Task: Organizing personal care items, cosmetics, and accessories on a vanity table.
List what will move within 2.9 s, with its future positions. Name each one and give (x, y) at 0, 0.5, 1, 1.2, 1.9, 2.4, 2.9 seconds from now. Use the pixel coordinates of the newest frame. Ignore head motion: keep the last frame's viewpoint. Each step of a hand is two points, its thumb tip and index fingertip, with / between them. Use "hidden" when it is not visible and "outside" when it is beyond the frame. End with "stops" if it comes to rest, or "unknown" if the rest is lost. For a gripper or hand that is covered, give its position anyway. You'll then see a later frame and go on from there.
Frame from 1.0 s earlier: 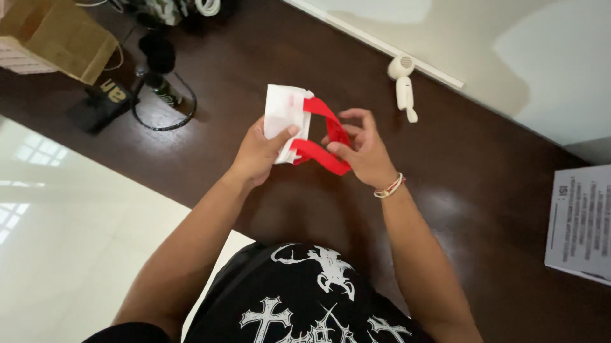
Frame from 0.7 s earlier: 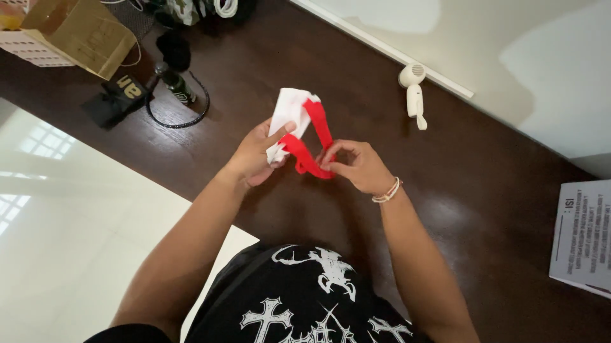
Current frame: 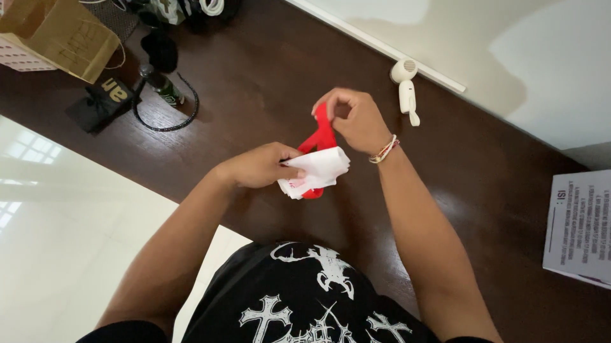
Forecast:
folded white tote bag with red handles: (315, 168) (306, 143) (289, 133) (279, 138) (194, 146) (152, 158) (136, 142)
folded black bag with gold lettering: (101, 103) (101, 103) (101, 103) (101, 103) (101, 103) (111, 126) (101, 124)
left hand: (303, 176)/(308, 174) (286, 156)/(292, 149) (284, 138)/(287, 133) (280, 138)/(286, 136) (182, 146)/(190, 138) (109, 149)/(78, 122) (105, 151)/(67, 113)
right hand: (324, 122)/(326, 122) (324, 109)/(315, 110) (310, 147)/(294, 133) (294, 152)/(279, 130) (215, 156)/(215, 150) (169, 157)/(171, 152) (145, 147)/(148, 142)

